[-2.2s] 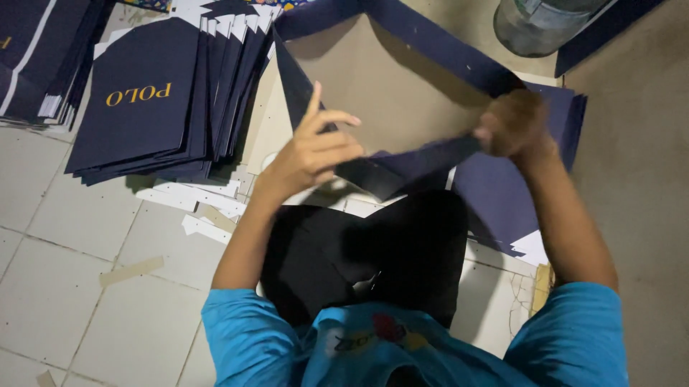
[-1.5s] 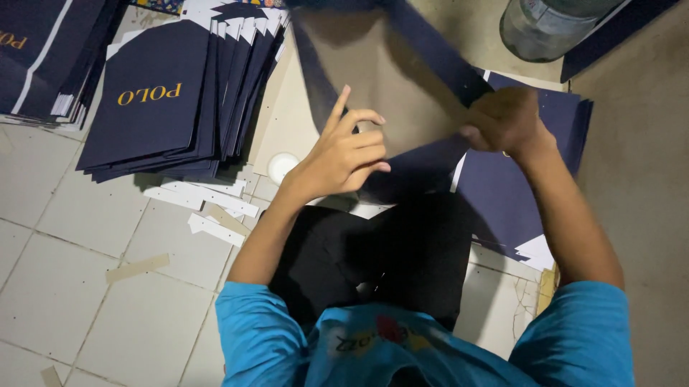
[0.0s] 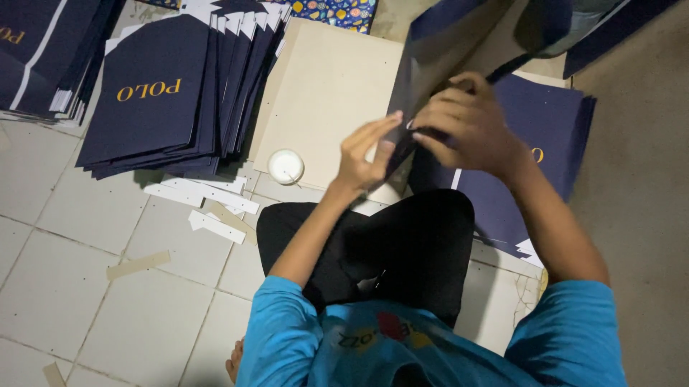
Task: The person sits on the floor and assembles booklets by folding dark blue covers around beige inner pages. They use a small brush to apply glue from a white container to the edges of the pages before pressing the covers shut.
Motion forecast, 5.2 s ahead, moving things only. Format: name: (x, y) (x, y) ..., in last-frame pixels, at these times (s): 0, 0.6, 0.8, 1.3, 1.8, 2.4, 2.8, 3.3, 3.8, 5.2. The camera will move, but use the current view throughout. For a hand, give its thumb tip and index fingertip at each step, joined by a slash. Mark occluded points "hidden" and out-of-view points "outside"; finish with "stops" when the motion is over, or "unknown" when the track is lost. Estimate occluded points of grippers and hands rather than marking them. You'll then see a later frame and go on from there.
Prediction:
navy POLO paper bag: (458, 75) (449, 99) (449, 99) (433, 97) (433, 86) (431, 93) (436, 93) (429, 86) (396, 87) (425, 85)
left hand: (390, 136)/(398, 118) (399, 98)/(390, 86) (386, 97)/(378, 83) (386, 121)/(386, 114) (427, 172)/(404, 131) (418, 182)/(388, 143) (421, 175)/(386, 135) (453, 155)/(435, 142) (283, 37)/(272, 21) (405, 135)/(387, 92)
right hand: (411, 134)/(417, 130) (444, 152)/(462, 154) (461, 116)/(478, 113) (434, 120)/(455, 129) (419, 127)/(441, 142) (437, 113)/(450, 113) (423, 127)/(428, 128) (466, 46)/(482, 72) (465, 117)/(481, 86) (435, 66)/(446, 61)

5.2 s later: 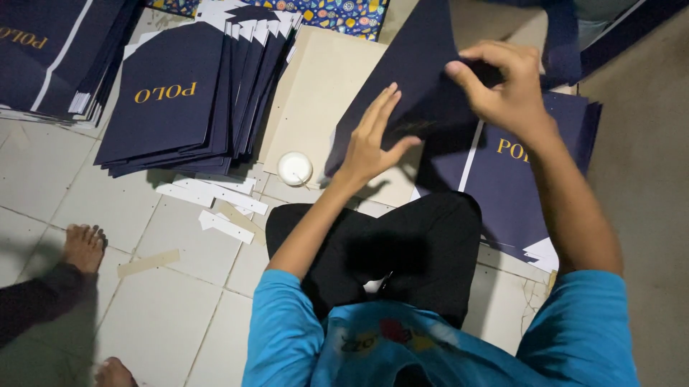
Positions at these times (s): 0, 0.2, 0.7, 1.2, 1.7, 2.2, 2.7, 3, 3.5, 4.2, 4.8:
navy POLO paper bag: (436, 86) (444, 86) (453, 69) (466, 95) (481, 94) (464, 103) (430, 94) (421, 123) (437, 119) (437, 113) (479, 87)
left hand: (415, 135)/(398, 93) (407, 116)/(400, 88) (417, 97)/(413, 75) (409, 100)/(410, 90) (340, 123)/(345, 118) (332, 90)/(340, 87) (335, 141)/(363, 124) (342, 175)/(353, 167) (366, 183)/(372, 171) (395, 188)/(396, 173) (413, 140)/(405, 121)
right hand: (446, 67)/(456, 63) (442, 87)/(444, 72) (423, 97)/(421, 90) (416, 94)/(411, 87) (598, 4)/(585, 15) (574, 38)/(633, 47) (538, 125)/(539, 128) (501, 170)/(502, 166) (516, 135)/(528, 143) (444, 129)/(450, 139) (525, 74)/(540, 56)

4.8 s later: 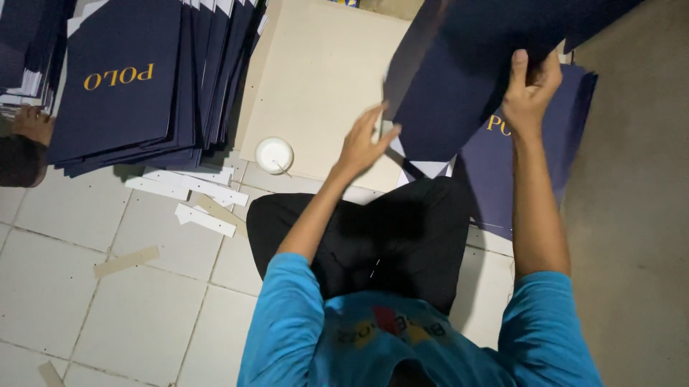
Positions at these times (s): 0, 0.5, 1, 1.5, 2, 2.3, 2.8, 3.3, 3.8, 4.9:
navy POLO paper bag: (468, 70) (435, 65) (445, 86) (443, 86) (435, 87) (434, 96) (431, 97) (432, 100) (419, 94) (356, 111)
left hand: (397, 130)/(388, 107) (430, 70)/(399, 19) (449, 82)/(431, 61) (465, 118)/(452, 112) (457, 136)/(459, 137) (434, 108)/(445, 97) (433, 94)/(434, 96) (429, 101)/(432, 106) (434, 155)/(463, 132) (431, 90)/(455, 88)
right hand: (520, 55)/(538, 33) (464, 109)/(465, 99) (474, 124)/(524, 109) (498, 93)/(525, 86) (504, 90)/(514, 93) (505, 97)/(505, 101) (484, 108)/(482, 104) (487, 99)/(486, 102) (461, 91)/(460, 90) (452, 106)/(475, 70)

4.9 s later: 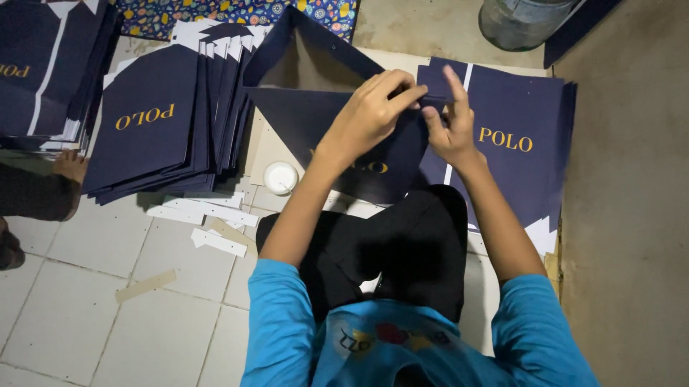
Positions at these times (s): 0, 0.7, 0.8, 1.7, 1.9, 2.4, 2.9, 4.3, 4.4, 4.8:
navy POLO paper bag: (344, 118) (401, 119) (405, 117) (392, 141) (389, 143) (397, 139) (402, 143) (440, 72) (442, 62) (415, 91)
left hand: (405, 94)/(422, 89) (359, 115)/(321, 61) (367, 122)/(338, 76) (344, 119)/(311, 95) (335, 115)/(319, 119) (320, 126)/(324, 102) (328, 127)/(336, 135) (372, 169)/(357, 144) (364, 160)/(352, 141) (368, 148)/(352, 112)
right hand: (428, 109)/(444, 78) (450, 93)/(502, 73) (454, 89)/(501, 73) (446, 99)/(481, 76) (425, 108)/(451, 67) (339, 122)/(348, 76) (333, 123)/(359, 117) outside/(571, 23) outside/(597, 15) (508, 21)/(518, 62)

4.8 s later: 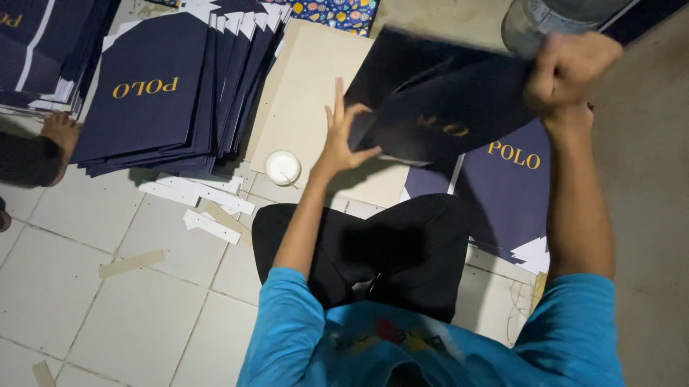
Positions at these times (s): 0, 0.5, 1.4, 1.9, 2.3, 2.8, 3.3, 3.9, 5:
navy POLO paper bag: (441, 97) (390, 115) (379, 89) (376, 123) (373, 115) (378, 113) (367, 110) (366, 118) (370, 115)
left hand: (384, 150)/(372, 110) (320, 118)/(319, 128) (305, 53)/(309, 51) (348, 138)/(327, 132) (341, 144)/(333, 131) (354, 151)/(350, 139) (356, 153)/(354, 135) (360, 166)/(355, 143) (362, 166)/(359, 142)
right hand: (553, 36)/(555, 80) (467, 121)/(557, 40) (419, 146)/(436, 104) (408, 150)/(418, 144) (403, 144)/(414, 126) (351, 157)/(348, 142) (323, 71)/(327, 56) (365, 140)/(358, 118) (388, 205)/(370, 190)

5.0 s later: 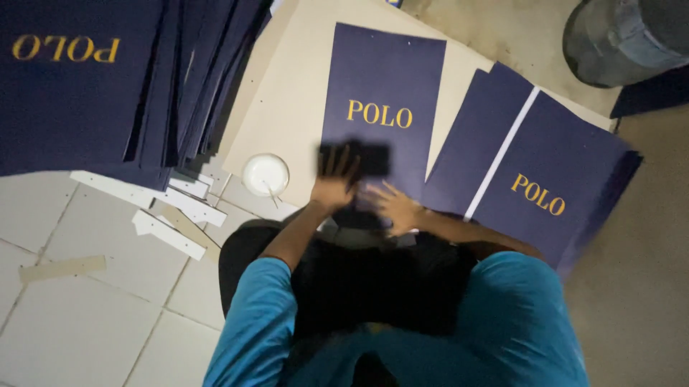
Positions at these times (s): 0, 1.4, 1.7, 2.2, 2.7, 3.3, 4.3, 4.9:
navy POLO paper bag: (378, 129) (420, 157) (437, 179) (389, 174) (213, 98) (59, 119) (143, 71) (143, 71)
navy POLO paper bag with white strip: (517, 196) (517, 196) (517, 196) (517, 196) (517, 196) (517, 196) (517, 196) (501, 189)
left hand: (358, 189)/(360, 160) (335, 236)/(343, 208) (254, 262)/(290, 208) (355, 238)/(329, 206) (196, 191)/(149, 163) (117, 178)/(87, 179) (433, 215)/(419, 194) (434, 202)/(427, 189)
right hand: (381, 240)/(363, 217) (433, 247)/(435, 208) (511, 230)/(500, 230) (378, 233)/(379, 237) (262, 176)/(291, 133) (137, 189)/(145, 146) (468, 256)/(491, 247) (469, 255)/(485, 246)

